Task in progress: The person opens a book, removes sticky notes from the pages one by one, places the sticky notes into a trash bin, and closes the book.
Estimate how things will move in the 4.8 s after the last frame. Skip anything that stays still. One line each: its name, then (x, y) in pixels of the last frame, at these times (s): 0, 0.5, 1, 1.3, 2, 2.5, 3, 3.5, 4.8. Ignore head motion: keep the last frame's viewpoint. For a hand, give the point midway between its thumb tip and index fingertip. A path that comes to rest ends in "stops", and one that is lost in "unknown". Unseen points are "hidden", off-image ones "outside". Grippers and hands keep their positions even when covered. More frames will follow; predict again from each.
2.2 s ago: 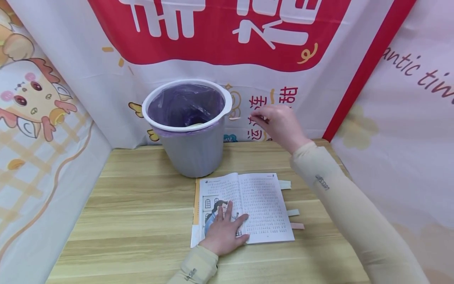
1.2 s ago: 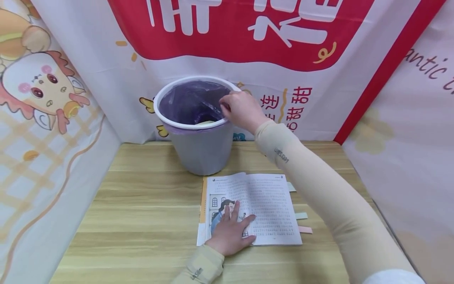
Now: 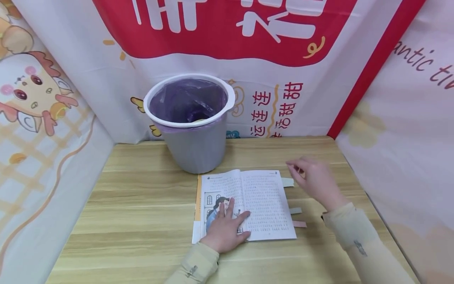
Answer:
right hand: (284, 166) (293, 199) (292, 212) (290, 215) (287, 217) (283, 220) (281, 222) (279, 222) (240, 218)

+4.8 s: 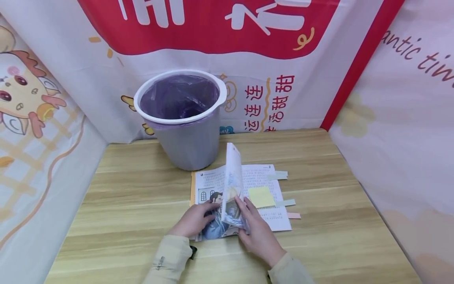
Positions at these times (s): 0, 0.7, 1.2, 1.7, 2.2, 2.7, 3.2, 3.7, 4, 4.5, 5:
yellow square sticky note: (262, 197) (262, 197) (262, 197) (262, 197) (262, 197) (262, 197) (261, 197) (259, 195) (257, 193) (262, 189) (272, 178)
left hand: (215, 209) (195, 188) (220, 195) (220, 198) (229, 203) (244, 214) (246, 218) stops
right hand: (235, 213) (223, 220) (223, 225) (223, 227) (233, 220) (257, 215) (258, 205) unknown

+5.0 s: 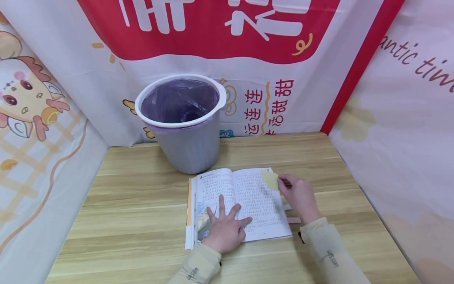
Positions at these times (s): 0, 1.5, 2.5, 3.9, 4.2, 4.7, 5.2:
yellow square sticky note: (271, 181) (193, 95) hidden hidden hidden hidden hidden
narrow pale green sticky strip: (286, 207) (286, 207) (286, 207) (286, 207) (286, 207) (281, 210) (278, 213)
right hand: (274, 179) (202, 95) (205, 96) (288, 188) (288, 203) (286, 209) (280, 214)

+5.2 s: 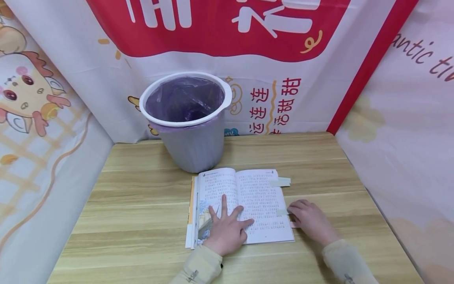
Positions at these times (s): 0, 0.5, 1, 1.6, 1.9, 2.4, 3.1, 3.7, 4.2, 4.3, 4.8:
narrow pale green sticky strip: (284, 212) (282, 212) (282, 213) (284, 211) (285, 206) (289, 203) (272, 157) (229, 91) (205, 101) (204, 103) hidden
right hand: (285, 214) (282, 215) (283, 216) (286, 209) (288, 207) (291, 205) (275, 161) (233, 94) (207, 98) stops

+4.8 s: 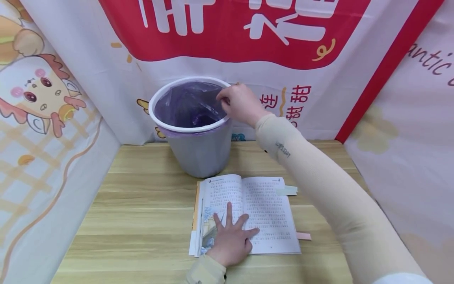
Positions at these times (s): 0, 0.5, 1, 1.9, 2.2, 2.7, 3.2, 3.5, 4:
right hand: (216, 101) (252, 106) (300, 163) (305, 225) (301, 230) (299, 234) (297, 234) (296, 226) (289, 194)

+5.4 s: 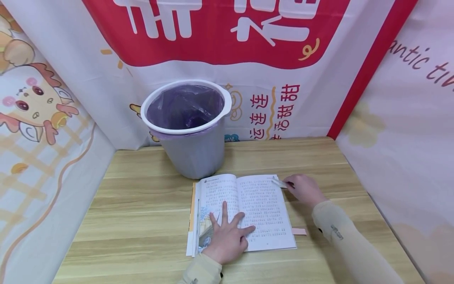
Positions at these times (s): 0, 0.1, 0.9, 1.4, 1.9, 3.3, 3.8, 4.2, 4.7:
wider pale green sticky strip: (279, 183) (280, 183) (277, 144) (233, 98) (205, 102) hidden hidden hidden hidden
right hand: (280, 183) (281, 182) (276, 147) (239, 107) (211, 104) (244, 114) (283, 158) (300, 183) (304, 207)

